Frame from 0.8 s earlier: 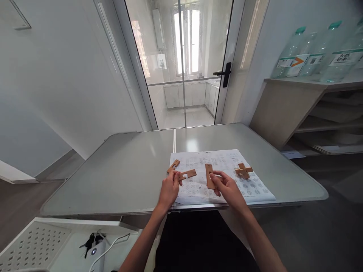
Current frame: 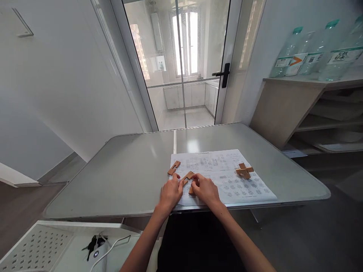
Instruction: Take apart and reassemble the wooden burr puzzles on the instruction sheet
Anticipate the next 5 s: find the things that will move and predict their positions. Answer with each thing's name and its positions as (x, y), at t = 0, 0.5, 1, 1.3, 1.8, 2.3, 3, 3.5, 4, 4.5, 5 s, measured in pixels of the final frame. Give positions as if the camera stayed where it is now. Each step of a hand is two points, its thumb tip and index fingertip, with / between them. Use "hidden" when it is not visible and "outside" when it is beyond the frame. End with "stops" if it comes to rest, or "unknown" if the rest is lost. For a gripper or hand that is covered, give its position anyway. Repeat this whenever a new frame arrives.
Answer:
flat notched wooden puzzle piece: (174, 168) (174, 168) (176, 164) stops
flat notched wooden puzzle piece: (187, 178) (188, 176) (179, 168) (182, 165) (180, 166) stops
flat slotted wooden puzzle piece: (193, 187) (193, 184) (182, 173) (182, 169) (182, 170) stops
left hand: (182, 181)/(180, 179) (195, 187)/(191, 180) (181, 176)/(180, 174) (179, 172)/(181, 166) (178, 172)/(179, 168) (168, 173)/(169, 173) (171, 179)/(172, 179) stops
right hand: (195, 182)/(192, 180) (204, 179)/(203, 176) (209, 179)/(207, 180) (208, 180)/(207, 181) stops

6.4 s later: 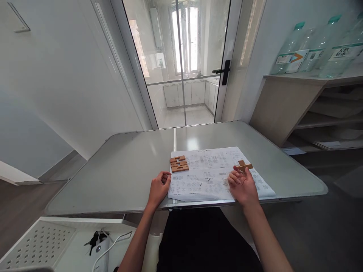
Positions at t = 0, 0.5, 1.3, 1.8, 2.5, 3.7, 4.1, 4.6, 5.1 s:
cross-shaped wooden burr puzzle: (243, 168) (244, 167) (225, 165) (198, 179) (196, 178) (218, 175) stops
left hand: (171, 176)/(172, 176) (171, 176)/(172, 175) (171, 174)/(172, 173) (199, 179)/(203, 174) (202, 187)/(197, 169) (226, 187)/(216, 162) (226, 185)/(215, 162) (228, 183)/(218, 166) (227, 184)/(222, 173)
right hand: (244, 167)/(236, 167) (243, 168)/(239, 167) (224, 170)/(226, 179) (202, 189)/(210, 199) (202, 181)/(199, 183) (221, 180)/(218, 178) (223, 179)/(220, 177) (223, 180)/(221, 177) (221, 182)/(216, 172)

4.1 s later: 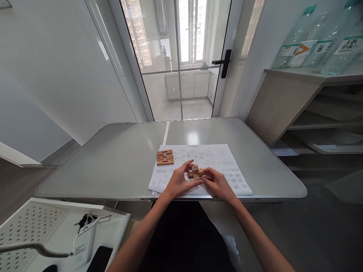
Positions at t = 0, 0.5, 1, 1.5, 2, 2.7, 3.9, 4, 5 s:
cross-shaped wooden burr puzzle: (195, 173) (195, 172) (194, 173) (200, 172) (204, 169) (195, 167) (184, 166) (183, 166) (185, 169)
left hand: (202, 183)/(196, 160) (203, 182)/(199, 164) (201, 183)/(201, 172) (202, 186)/(204, 162) (193, 172)/(188, 155) (191, 170)/(190, 176) (186, 168)/(183, 173) (185, 168)/(181, 173) (188, 177)/(181, 171)
right hand: (199, 178)/(198, 175) (199, 178)/(200, 175) (198, 181)/(196, 169) (201, 173)/(199, 170) (204, 169)/(203, 171) (193, 172)/(193, 168) (184, 173)/(189, 158) (185, 171)/(189, 159) (192, 170)/(192, 168)

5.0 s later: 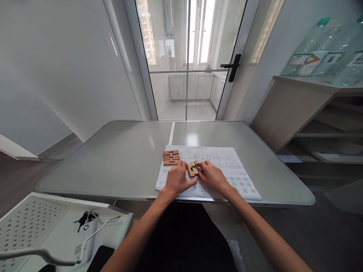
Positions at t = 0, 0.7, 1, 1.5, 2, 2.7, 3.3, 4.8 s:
cross-shaped wooden burr puzzle: (193, 169) (192, 171) (178, 172) (168, 164) stops
left hand: (196, 178)/(189, 171) (198, 177)/(192, 165) (184, 174)/(176, 166) (174, 165)/(164, 160) (164, 160)/(159, 157) (156, 167)/(157, 167) stops
right hand: (200, 171)/(199, 169) (207, 174)/(203, 169) (208, 174)/(204, 170) (208, 174)/(204, 171) (207, 174)/(203, 172) (208, 172)/(206, 173) stops

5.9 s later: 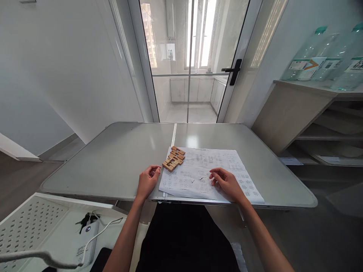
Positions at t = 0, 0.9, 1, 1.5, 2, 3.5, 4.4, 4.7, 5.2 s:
flat notched wooden puzzle piece: (179, 150) (179, 150) (179, 150) (179, 150) (179, 150) (177, 149) (178, 149) (182, 151) (192, 157)
flat notched wooden puzzle piece: (178, 155) (178, 155) (178, 155) (178, 155) (178, 155) (174, 154) (175, 153) (179, 155) (188, 161)
flat slotted wooden puzzle piece: (176, 159) (176, 159) (176, 159) (176, 159) (176, 159) (173, 157) (173, 157) (176, 159) (185, 164)
left hand: (161, 168)/(161, 169) (161, 168)/(161, 169) (161, 169)/(161, 169) (160, 168)/(161, 169) (161, 168)/(161, 169) (197, 166)/(192, 154) (199, 163)/(190, 153) (202, 166)/(195, 156) (210, 175)/(205, 163)

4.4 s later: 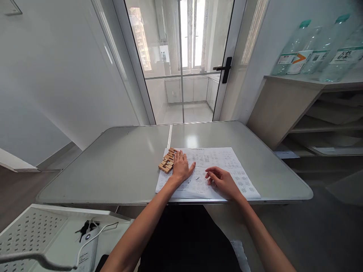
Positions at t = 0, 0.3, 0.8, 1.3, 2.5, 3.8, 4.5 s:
flat notched wooden puzzle piece: (174, 151) (178, 153) (188, 158) (194, 163) stops
flat notched wooden puzzle piece: (171, 155) (176, 157) (185, 162) (190, 166) (192, 168) (197, 170) (198, 172)
flat slotted wooden puzzle piece: (170, 159) (173, 160) (182, 166) (184, 169) (187, 172) (188, 173) (188, 170)
left hand: (195, 163)/(186, 154) (199, 167)/(191, 157) (206, 175)/(201, 163) (205, 179)/(204, 168) (193, 177)/(186, 163) (194, 180)/(186, 162) (195, 179)/(185, 161)
right hand: (208, 172)/(206, 173) (208, 172)/(206, 173) (208, 172)/(206, 173) (208, 172)/(206, 172) (197, 170)/(204, 170) (197, 175)/(199, 177) (201, 169)/(203, 179)

